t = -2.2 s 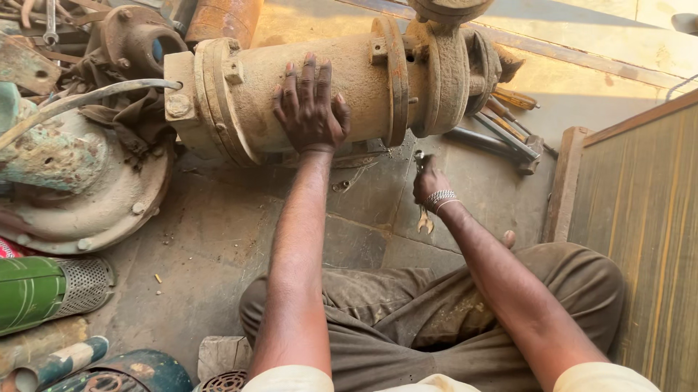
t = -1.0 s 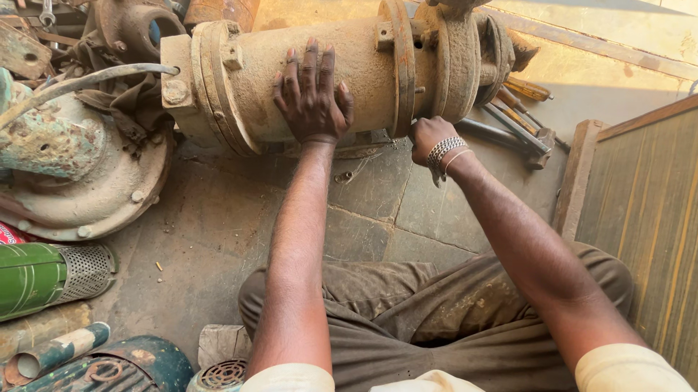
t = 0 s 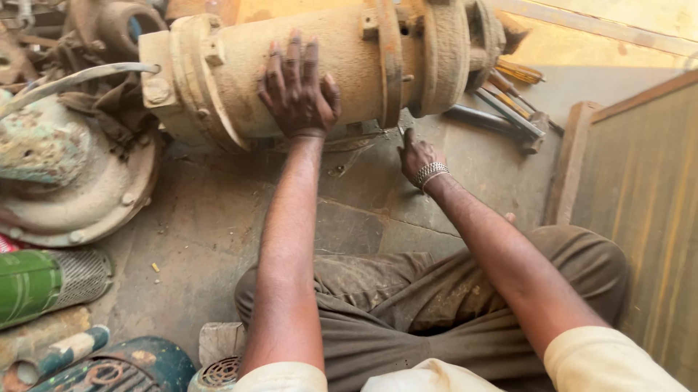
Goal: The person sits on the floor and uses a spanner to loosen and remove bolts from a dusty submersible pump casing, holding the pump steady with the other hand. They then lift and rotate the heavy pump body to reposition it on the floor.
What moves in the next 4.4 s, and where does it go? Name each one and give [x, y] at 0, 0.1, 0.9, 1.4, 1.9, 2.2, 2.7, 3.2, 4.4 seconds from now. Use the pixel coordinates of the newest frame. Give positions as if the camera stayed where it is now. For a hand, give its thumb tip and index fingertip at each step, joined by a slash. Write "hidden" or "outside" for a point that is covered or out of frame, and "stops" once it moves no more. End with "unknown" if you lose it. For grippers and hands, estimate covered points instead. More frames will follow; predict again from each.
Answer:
steel combination spanner: [412, 160] [419, 162] [427, 142] [406, 154] [418, 165] [421, 148] [419, 138] [410, 151] [422, 162]
left hand: [323, 72]/[309, 37] [325, 71]/[309, 38] [326, 73]/[312, 40] [323, 76]/[309, 43] [320, 74]/[306, 39] [321, 74]/[308, 38] [322, 70]/[308, 36] [352, 105]/[321, 81] [393, 132]/[393, 133]
right hand: [399, 144]/[408, 136] [404, 152]/[413, 144] [409, 142]/[419, 149] [398, 148]/[403, 138] [408, 154]/[411, 152] [400, 137]/[408, 139] [400, 137]/[410, 146] [390, 137]/[396, 138] [404, 150]/[412, 154]

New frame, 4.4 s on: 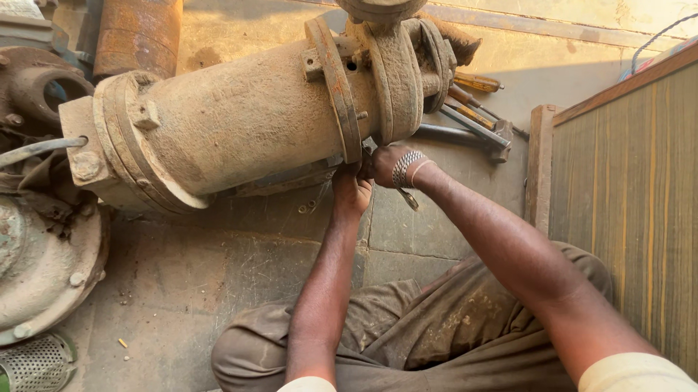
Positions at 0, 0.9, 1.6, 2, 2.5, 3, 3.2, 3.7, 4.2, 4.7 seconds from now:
steel combination spanner: [393, 180] [381, 178] [398, 174] [396, 173] [392, 163] [382, 185] [380, 183] [396, 172] [396, 182] [398, 183]
left hand: [358, 154]/[359, 154] [362, 159]/[365, 143] [366, 146]/[372, 141] [366, 152]/[367, 146] [365, 153]/[369, 142] [363, 152]/[366, 136] [361, 152]/[364, 139] [365, 152]/[366, 147] [370, 156]/[381, 150] [369, 150]/[373, 144]
right hand: [373, 170]/[382, 171] [373, 172]/[375, 147] [374, 165]/[374, 160] [375, 172]/[380, 172] [396, 172]/[391, 167] [385, 197]/[388, 183] [375, 175]/[378, 167] [374, 166]/[375, 166] [366, 173]/[374, 162] [379, 173]/[385, 172]

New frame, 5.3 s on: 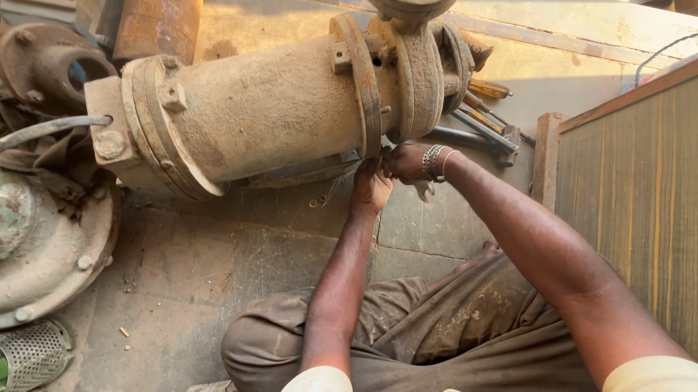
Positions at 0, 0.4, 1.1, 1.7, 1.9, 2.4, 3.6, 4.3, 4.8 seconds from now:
steel combination spanner: [408, 172] [402, 173] [412, 171] [395, 185] [393, 196] [411, 170] [407, 180] [408, 173] [400, 184]
left hand: [376, 153]/[381, 149] [376, 159]/[381, 147] [382, 155]/[388, 149] [382, 148]/[380, 137] [389, 154]/[393, 160] [380, 151]/[387, 147] [383, 158]/[386, 153] [377, 155]/[381, 149] [394, 161]/[391, 144]
right hand: [384, 168]/[388, 177] [386, 167]/[392, 167] [408, 176]/[400, 164] [379, 169]/[387, 137] [383, 178]/[383, 169] [393, 165]/[394, 166] [397, 173]/[396, 169] [384, 169]/[389, 168] [385, 177]/[389, 171]

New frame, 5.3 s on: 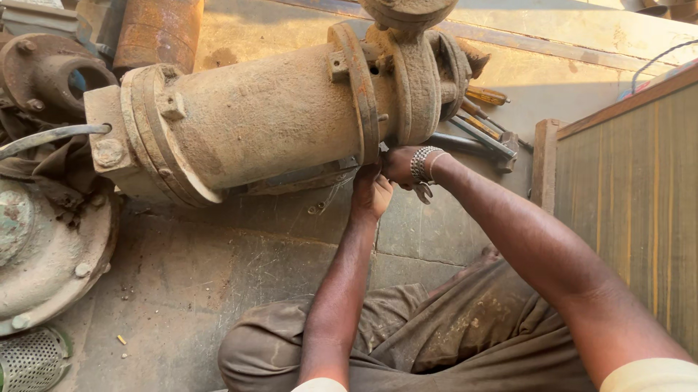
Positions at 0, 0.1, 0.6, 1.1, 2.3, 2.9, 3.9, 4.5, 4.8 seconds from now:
steel combination spanner: [408, 175] [407, 177] [395, 188] [411, 175] [414, 191] [415, 205] [413, 204] [412, 211] [419, 211]
left hand: [376, 162]/[377, 153] [376, 166]/[377, 157] [391, 162]/[397, 157] [379, 160]/[384, 155] [373, 157]/[365, 151] [353, 156]/[351, 151] [353, 156]/[345, 153] [353, 151]/[357, 147] [381, 150]/[372, 145]
right hand: [387, 174]/[400, 185] [387, 172]/[395, 180] [383, 181]/[386, 173] [384, 176]/[389, 182] [412, 200]/[422, 204] [414, 208]/[419, 203] [415, 209]/[419, 205] [410, 214]/[415, 207] [417, 212]/[423, 207]

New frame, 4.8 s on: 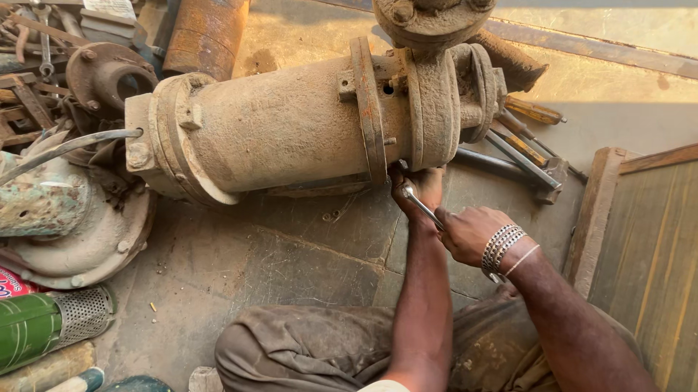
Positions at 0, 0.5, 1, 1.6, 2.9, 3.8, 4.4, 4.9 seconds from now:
steel combination spanner: [445, 230] [452, 237] [450, 232] [441, 213] [419, 201] [428, 189] [418, 202] [425, 191]
left hand: [414, 159]/[406, 152] [405, 167]/[407, 156] [430, 164]/[421, 158] [397, 173]/[403, 169] [408, 186]/[402, 175] [406, 179]/[407, 169] [402, 183]/[397, 166] [396, 178]/[397, 167]
right hand: [442, 231]/[450, 225] [450, 240]/[457, 231] [447, 237]/[456, 227] [437, 211]/[442, 208] [414, 196]/[419, 187] [407, 180]/[414, 188] [409, 193]/[417, 194] [408, 186]/[407, 192]

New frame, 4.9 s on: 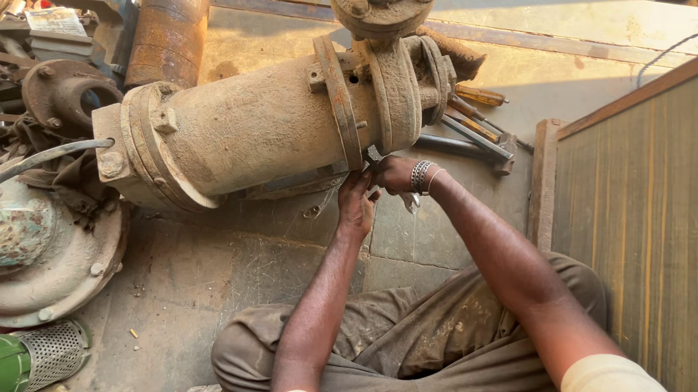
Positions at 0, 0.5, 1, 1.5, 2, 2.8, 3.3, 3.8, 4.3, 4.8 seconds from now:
steel combination spanner: [394, 184] [389, 188] [401, 181] [393, 195] [388, 197] [414, 171] [414, 164] [411, 178] [403, 194] [416, 179]
left hand: [366, 173]/[365, 164] [367, 175]/[368, 161] [372, 172]/[368, 162] [372, 169]/[370, 157] [378, 166]/[379, 164] [378, 166]/[375, 151] [379, 170]/[377, 153] [376, 171]/[374, 150] [385, 167]/[386, 153] [378, 165]/[378, 154]
right hand: [377, 181]/[378, 187] [379, 184]/[382, 183] [393, 181]/[384, 178] [389, 197]/[398, 199] [381, 190]/[381, 184] [418, 171]/[419, 169] [411, 156]/[410, 152] [406, 172]/[402, 166] [400, 194]/[405, 193] [394, 172]/[410, 180]

